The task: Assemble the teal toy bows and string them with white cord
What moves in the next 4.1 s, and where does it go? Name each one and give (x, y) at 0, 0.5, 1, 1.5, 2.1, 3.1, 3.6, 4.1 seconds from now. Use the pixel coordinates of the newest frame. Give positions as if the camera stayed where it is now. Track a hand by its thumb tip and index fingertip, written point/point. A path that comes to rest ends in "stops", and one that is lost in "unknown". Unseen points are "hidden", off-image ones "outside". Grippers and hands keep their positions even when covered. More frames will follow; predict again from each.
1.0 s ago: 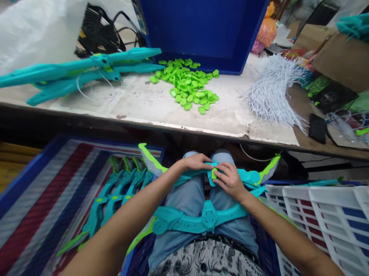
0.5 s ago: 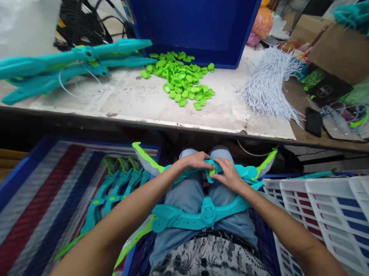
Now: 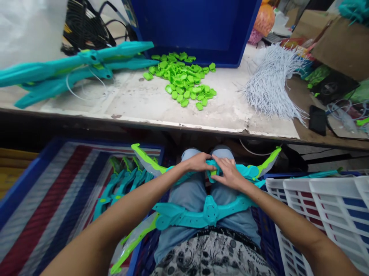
teal toy bow with green tips: (210, 212) (210, 212) (209, 210) (214, 198) (214, 204) (212, 202) (213, 204) (214, 207)
small green plastic cap: hidden hidden (210, 99) (230, 115) (217, 206) (213, 203) hidden hidden
small green plastic cap: (199, 106) (199, 106) (199, 106) (199, 106) (199, 106) (199, 106) (199, 106) (209, 111)
left hand: (216, 168)/(212, 165) (213, 170)/(213, 163) (210, 204)/(214, 187) (217, 208)/(212, 178) (216, 192)/(215, 183) (214, 195)/(214, 184) (217, 216)/(217, 195) (217, 218)/(214, 205)
right hand: (211, 175)/(210, 155) (213, 157)/(211, 148) (209, 101)/(209, 102) (230, 115)/(226, 110) (218, 210)/(214, 205) (211, 207)/(208, 186) (214, 146)/(211, 144) (210, 110)/(207, 106)

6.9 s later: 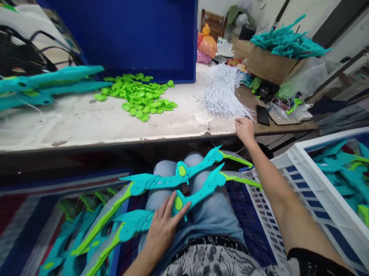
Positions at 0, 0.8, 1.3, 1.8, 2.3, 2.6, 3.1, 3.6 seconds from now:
teal toy bow with green tips: (179, 205) (183, 198) (182, 199) (181, 205) (200, 205) stops
small green plastic cap: (179, 203) hidden hidden hidden (172, 206) stops
white cord: hidden hidden hidden (248, 146) (254, 171) (251, 171) (250, 169) (246, 168)
white cord: hidden hidden hidden (248, 142) (251, 155) (252, 155) (255, 158) (249, 156)
left hand: (172, 215)/(189, 204) (190, 187)/(191, 174) (185, 188)/(189, 175) (184, 188)/(186, 177) (262, 204)/(257, 209) (253, 202)/(254, 203) (249, 202)/(251, 202) (253, 198)/(254, 199)
right hand: (236, 123)/(233, 122) (243, 127)/(242, 129) (239, 126)/(239, 124) (247, 152)/(249, 153) (260, 193)/(259, 194) (261, 197)/(258, 195) (263, 195)/(260, 194) (260, 193)/(255, 193)

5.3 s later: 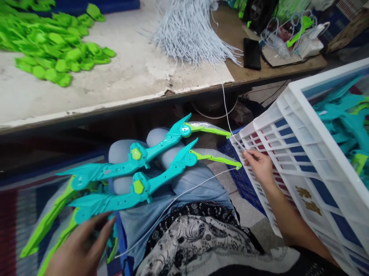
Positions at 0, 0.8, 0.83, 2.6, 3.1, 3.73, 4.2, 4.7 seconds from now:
teal toy bow with green tips: (137, 156) (137, 156) (137, 156) (148, 147) (133, 151) (146, 149) (136, 154) (135, 155)
white cord: (173, 201) hidden hidden hidden hidden (143, 235) stops
white cord: (228, 119) (222, 108) (222, 108) (183, 147) (162, 158) (95, 197) (70, 196) (57, 201)
left hand: (114, 221)/(124, 215) (209, 145)/(211, 145) (211, 144)/(213, 144) unknown
right hand: (243, 152)/(241, 152) (233, 130)/(232, 128) (232, 130)/(232, 128) (223, 138)/(231, 118) (182, 142)/(182, 136) (123, 167)/(108, 159) (120, 166)/(119, 160) (118, 167)/(119, 161)

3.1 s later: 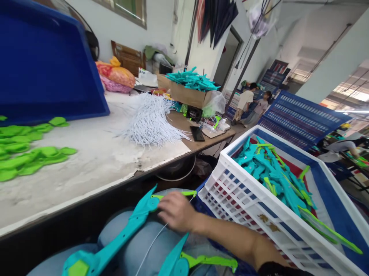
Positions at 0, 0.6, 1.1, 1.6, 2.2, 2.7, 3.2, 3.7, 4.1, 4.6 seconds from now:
teal toy bow with green tips: (84, 264) (112, 247) (103, 254) (104, 253) outside outside outside outside outside outside
white cord: (144, 244) outside outside outside outside outside hidden hidden hidden hidden
right hand: (157, 217)/(156, 210) outside outside outside outside unknown

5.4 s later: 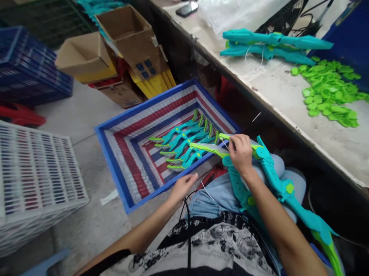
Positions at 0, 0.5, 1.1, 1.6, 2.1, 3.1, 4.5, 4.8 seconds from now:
teal toy bow with green tips: (249, 201) (249, 205) (250, 208) (250, 208) (251, 208) (251, 207) (245, 205) (242, 192)
white cord: (212, 198) (217, 195) (225, 209) (224, 207) (225, 206) (225, 205) (235, 194) (226, 199)
left hand: (200, 172)/(201, 175) (200, 166)/(197, 169) (198, 145)/(200, 146) (198, 145)/(202, 147) (196, 142)/(199, 144) (198, 142)/(202, 144) (210, 125)/(216, 132) (198, 126)/(199, 127)
right hand: (230, 142)/(226, 141) (208, 158)/(204, 146) (209, 162)/(205, 150) (209, 162)/(206, 150) (209, 162)/(206, 149) (209, 162)/(206, 150) (223, 115)/(221, 118) (203, 139)/(201, 142)

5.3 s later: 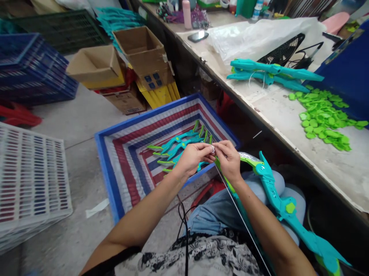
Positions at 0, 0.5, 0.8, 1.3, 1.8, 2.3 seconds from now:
teal toy bow with green tips: (288, 209) (288, 209) (288, 209) (288, 209) (282, 201) (283, 206)
teal toy bow with green tips: (254, 230) (260, 234) (259, 238) (262, 244) (263, 239) (269, 208)
small green plastic cap: hidden hidden (263, 238) (266, 236) (268, 235) (268, 209)
white cord: (242, 219) (246, 219) (238, 225) (237, 228) (249, 234) (317, 223)
white cord: hidden hidden hidden hidden (267, 217) (316, 203)
left hand: (218, 148)/(215, 151) (220, 151)/(220, 151) (219, 153)/(217, 157) (205, 160)/(209, 156) (253, 215)/(261, 213) (267, 187)/(271, 181)
right hand: (216, 148)/(210, 146) (219, 148)/(215, 150) (220, 153)/(218, 157) (231, 161)/(228, 162) (279, 208)/(278, 194) (283, 195)/(273, 191)

